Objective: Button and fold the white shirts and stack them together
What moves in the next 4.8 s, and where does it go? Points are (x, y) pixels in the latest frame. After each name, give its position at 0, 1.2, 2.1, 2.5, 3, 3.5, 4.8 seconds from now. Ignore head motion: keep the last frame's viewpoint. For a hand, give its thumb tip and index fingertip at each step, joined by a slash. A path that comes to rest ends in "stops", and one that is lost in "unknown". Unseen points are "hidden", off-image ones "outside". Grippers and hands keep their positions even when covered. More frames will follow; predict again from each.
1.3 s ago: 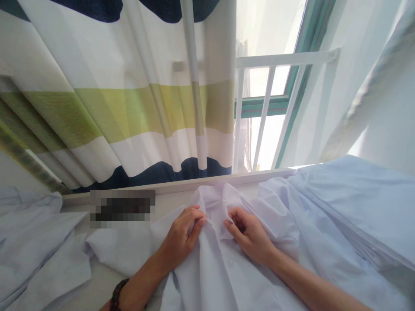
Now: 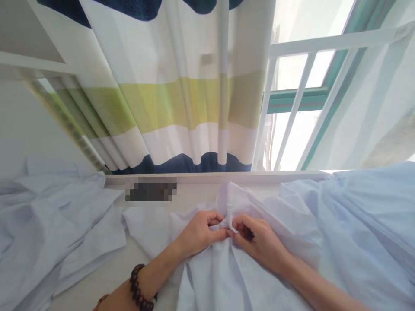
white collared shirt: (228, 263) (234, 263) (236, 267) stops

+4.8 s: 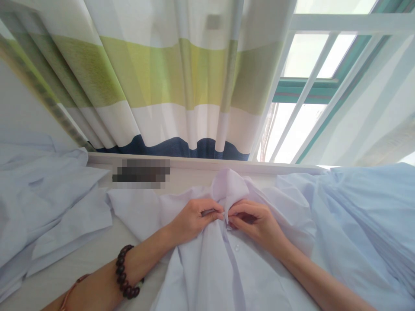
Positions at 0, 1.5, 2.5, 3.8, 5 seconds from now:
left hand: (221, 215)/(225, 217) (220, 218)/(221, 221) (218, 219)/(220, 228) (221, 213)/(223, 219) (199, 196)/(197, 196)
right hand: (229, 217)/(228, 221) (227, 218)/(228, 223) (230, 227)/(234, 237) (229, 219)/(229, 221) (243, 197)/(249, 184)

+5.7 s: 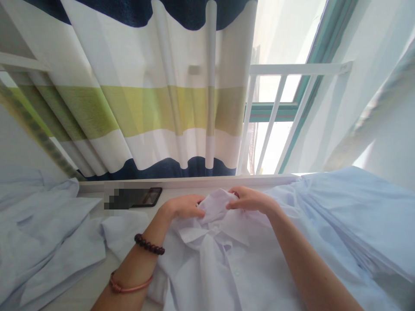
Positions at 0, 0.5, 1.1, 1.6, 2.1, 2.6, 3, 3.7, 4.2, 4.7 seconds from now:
white collared shirt: (217, 261) (223, 255) (223, 267) (224, 263) (226, 263) (227, 261) (226, 260) (226, 263) (229, 266) (228, 260)
left hand: (204, 215)/(210, 214) (216, 214)/(213, 211) (198, 240)/(204, 219) (216, 203)/(213, 210) (210, 207)/(204, 204) (219, 198)/(215, 200) (208, 187)/(205, 192) (213, 190)/(212, 193) (204, 216)/(195, 212) (208, 189)/(205, 195)
right hand: (228, 208)/(228, 205) (241, 205)/(231, 198) (236, 209)/(239, 209) (237, 181)/(235, 192) (238, 189)/(235, 190) (228, 184)/(229, 189) (242, 198)/(240, 189) (238, 208)/(237, 209) (257, 200)/(254, 205) (252, 202)/(244, 198)

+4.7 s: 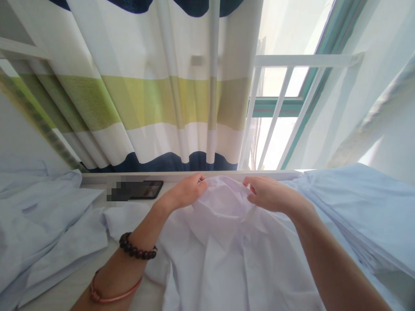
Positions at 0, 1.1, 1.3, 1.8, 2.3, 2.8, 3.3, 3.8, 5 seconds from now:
white collared shirt: (227, 252) (230, 253) (230, 253) (229, 254) (228, 254) (231, 251) (237, 247) (234, 246) (223, 251)
left hand: (208, 183)/(205, 189) (199, 192)/(211, 175) (202, 186)/(211, 174) (209, 187)/(217, 179) (213, 191)/(216, 175) (200, 178)/(202, 182) (209, 201)/(212, 182) (207, 178)/(205, 182) (197, 203)/(201, 192)
right hand: (252, 196)/(244, 192) (263, 191)/(259, 197) (265, 193)/(261, 196) (236, 187)/(232, 195) (240, 188)/(231, 196) (255, 179)/(248, 181) (256, 165)/(256, 177) unknown

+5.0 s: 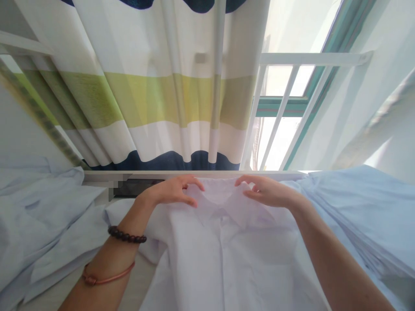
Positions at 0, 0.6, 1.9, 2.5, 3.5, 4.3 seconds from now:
white collared shirt: (226, 252) (226, 246) (224, 249) (217, 229) (215, 235) (216, 235)
left hand: (199, 202)/(203, 191) (201, 174)/(199, 173) (201, 185)/(198, 183) (190, 187)/(190, 178) (205, 186)/(203, 184) (212, 186)/(212, 181)
right hand: (245, 193)/(235, 186) (241, 173)/(245, 182) (241, 183)/(244, 185) (226, 170)/(239, 180) (223, 184)/(229, 179) (222, 183)/(228, 188)

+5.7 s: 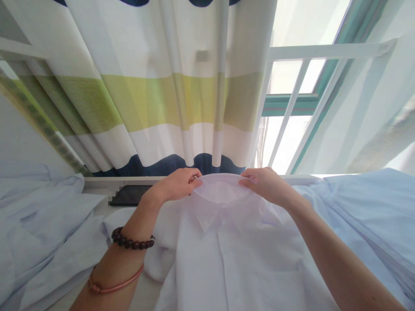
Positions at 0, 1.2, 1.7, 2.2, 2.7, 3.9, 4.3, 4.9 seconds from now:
white collared shirt: (227, 252) (227, 251) (227, 252) (227, 253) (226, 254) (232, 247) (229, 255) (219, 257)
left hand: (202, 184)/(200, 187) (205, 183)/(202, 178) (209, 181)/(209, 171) (211, 201)/(204, 194) (203, 192)/(204, 197) (194, 182)/(190, 192) (161, 190)/(163, 193) (175, 196)/(182, 185)
right hand: (243, 181)/(240, 184) (211, 214)/(216, 218) (210, 208)/(227, 213) (207, 214)/(215, 222) (211, 206)/(205, 199) (245, 167)/(246, 178) (252, 197)/(252, 200) (247, 188)/(239, 182)

